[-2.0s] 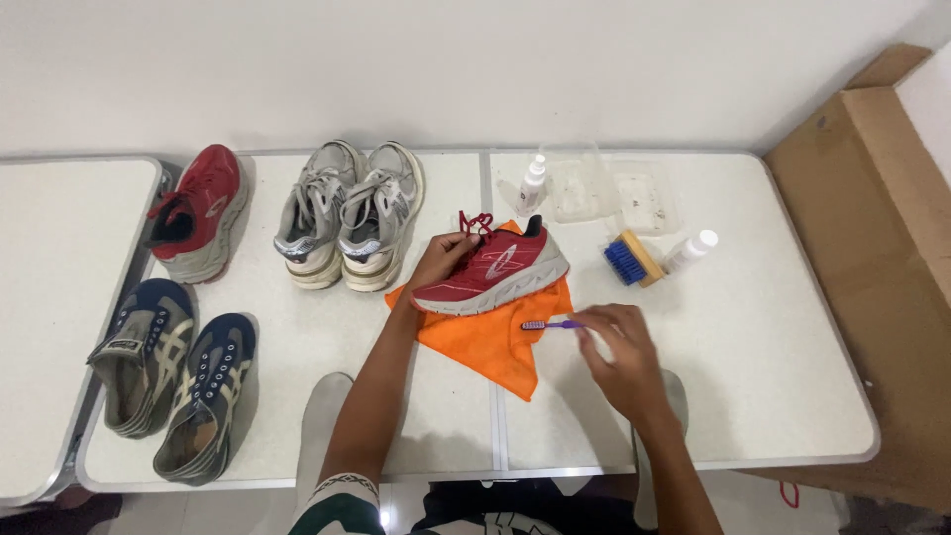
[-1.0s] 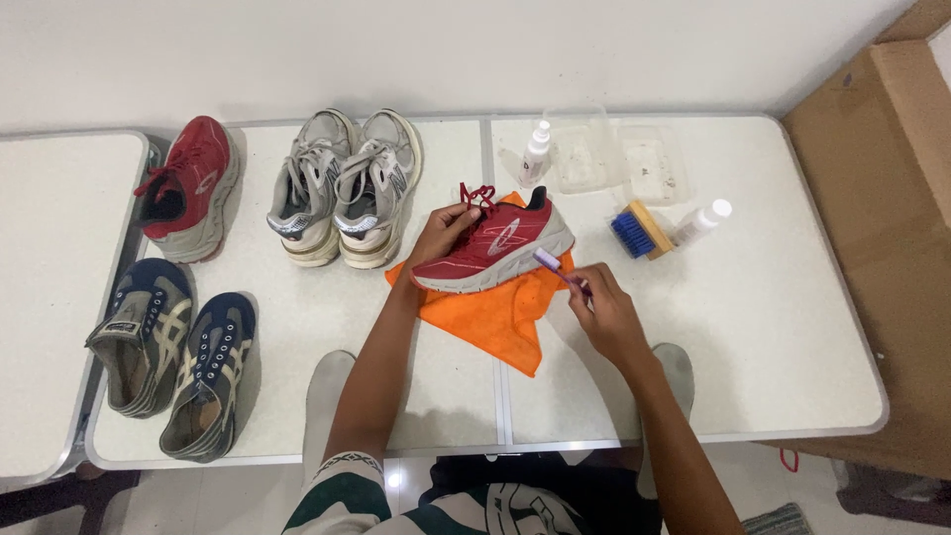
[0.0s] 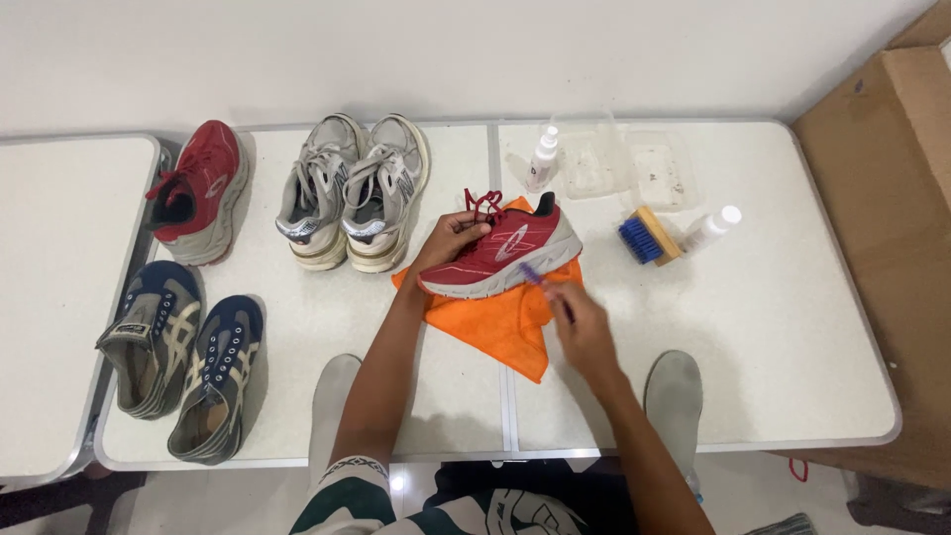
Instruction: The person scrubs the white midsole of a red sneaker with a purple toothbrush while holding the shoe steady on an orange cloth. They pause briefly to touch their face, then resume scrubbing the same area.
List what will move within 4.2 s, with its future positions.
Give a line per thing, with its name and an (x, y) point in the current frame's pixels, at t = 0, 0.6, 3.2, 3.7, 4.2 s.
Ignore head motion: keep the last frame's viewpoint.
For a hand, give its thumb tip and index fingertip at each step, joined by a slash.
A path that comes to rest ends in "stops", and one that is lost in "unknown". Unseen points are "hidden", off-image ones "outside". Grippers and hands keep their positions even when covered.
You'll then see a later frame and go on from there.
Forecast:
purple toothbrush: (547, 290) (550, 295) (593, 323) stops

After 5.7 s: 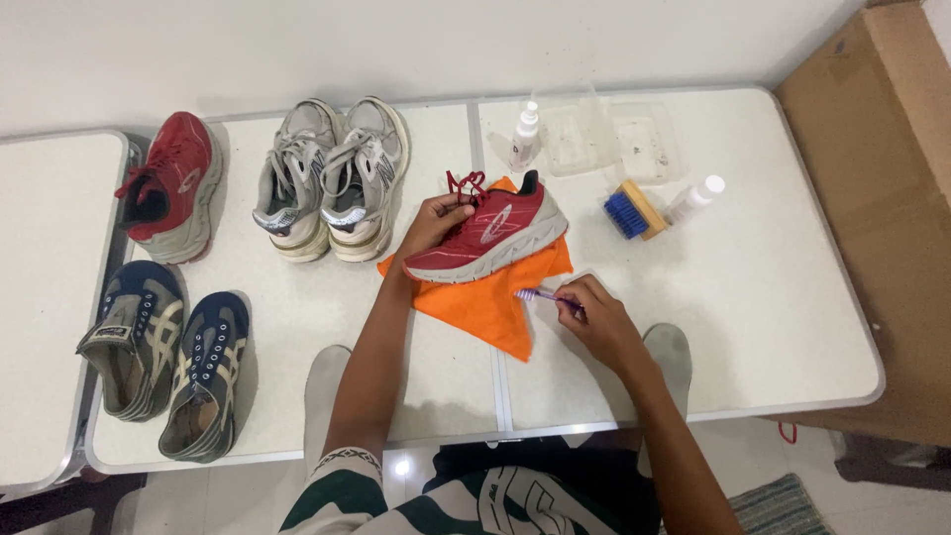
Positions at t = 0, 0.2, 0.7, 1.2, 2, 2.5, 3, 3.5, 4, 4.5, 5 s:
purple toothbrush: (554, 299) (550, 281) (560, 257) (537, 273) (550, 259) (571, 252) (569, 253) (555, 261) (552, 259) (557, 259) (560, 255)
right hand: (555, 309)/(556, 295) (552, 286)/(548, 272) (564, 270)/(555, 241) (546, 290)/(532, 262) (559, 282)/(546, 251) (578, 271)/(571, 239) (579, 275)/(572, 242) (567, 283)/(556, 253) (562, 279)/(550, 250) (566, 279)/(555, 248) (567, 275)/(559, 248)

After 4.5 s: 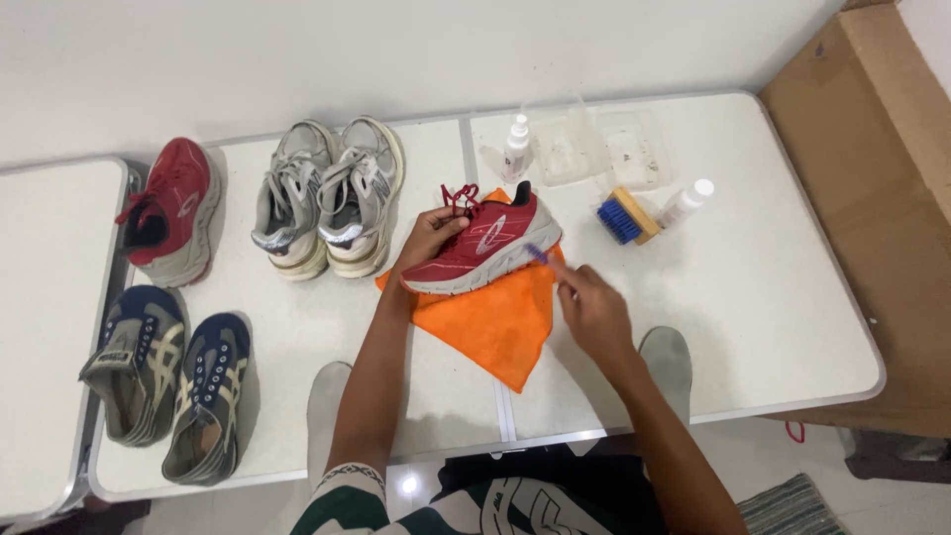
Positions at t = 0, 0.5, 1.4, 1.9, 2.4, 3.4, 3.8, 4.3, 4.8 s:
purple toothbrush: (553, 267) (555, 263) (543, 269) (546, 268) (538, 276) (540, 271) (552, 268) (526, 280) (539, 269)
right hand: (562, 287)/(549, 256) (563, 283)/(554, 256) (552, 290)/(540, 265) (555, 284)/(546, 254) (548, 289)/(532, 261) (548, 286)/(534, 260) (558, 283)/(548, 252) (534, 295)/(518, 266) (542, 289)/(531, 258)

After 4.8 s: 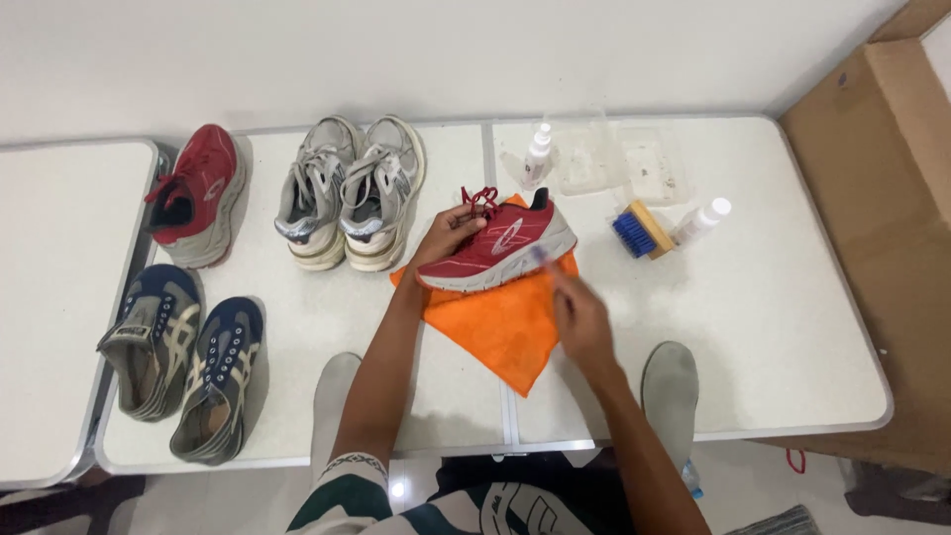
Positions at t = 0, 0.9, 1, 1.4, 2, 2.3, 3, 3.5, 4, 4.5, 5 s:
purple toothbrush: (554, 273) (553, 275) (561, 271) (549, 281) (547, 284) (545, 283) (524, 286) (540, 274) (534, 280) (511, 293) (530, 276)
right hand: (556, 294)/(547, 263) (559, 291)/(547, 261) (568, 289)/(557, 256) (556, 296)/(547, 264) (550, 299)/(542, 265) (553, 297)/(544, 264) (536, 299)/(519, 269) (550, 288)/(534, 260) (547, 294)/(530, 265) (522, 309)/(502, 281) (538, 296)/(524, 264)

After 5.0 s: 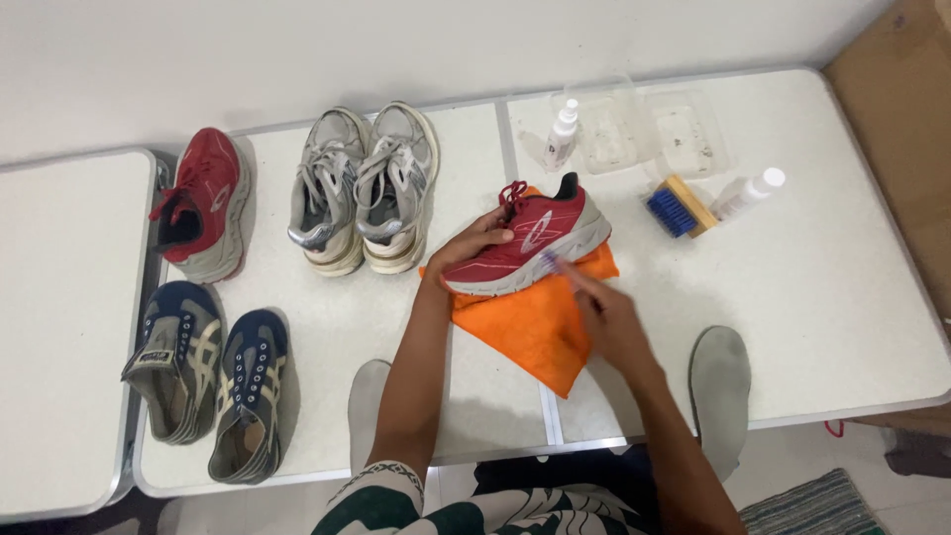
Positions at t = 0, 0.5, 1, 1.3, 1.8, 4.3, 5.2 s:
purple toothbrush: (569, 273) (576, 271) (580, 264) (582, 248) (606, 249) (629, 241) (629, 241)
left hand: (521, 240)/(531, 208) (527, 235)/(526, 209) (531, 237)/(529, 209) (518, 228)/(529, 203) (521, 226)/(531, 198) (532, 223)/(539, 197) (523, 228)/(533, 198)
right hand: (579, 294)/(561, 261) (584, 290)/(569, 272) (591, 279)/(572, 257) (580, 252)/(570, 234) (601, 251)/(620, 239) unknown

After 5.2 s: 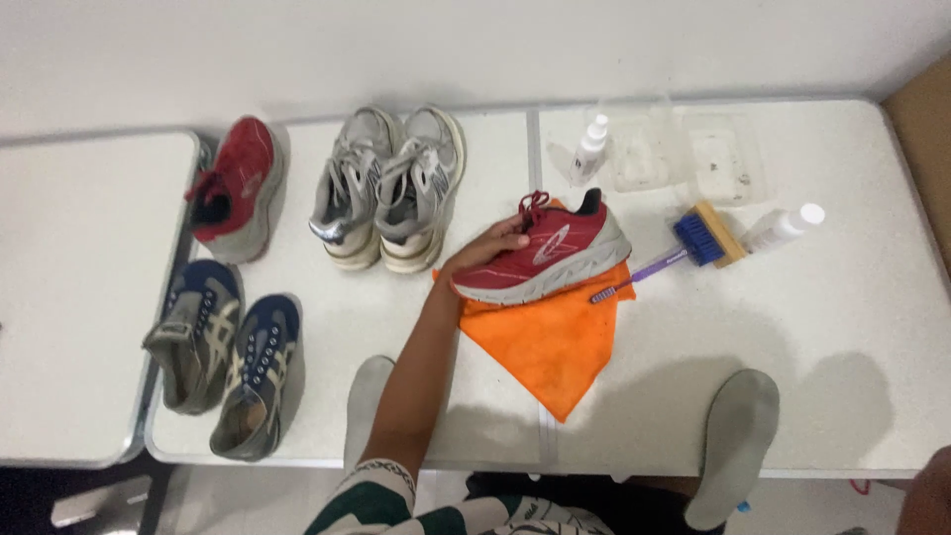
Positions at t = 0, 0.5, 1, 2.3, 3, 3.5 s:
white flip-cap bottle: (783, 227) (783, 227) (798, 235) (707, 252) (660, 295) (649, 290)
left hand: (538, 247)/(554, 217) (539, 244)/(548, 216) (538, 242)/(550, 215) (538, 245)/(549, 218) (530, 231)/(545, 208) (526, 226)/(541, 207)

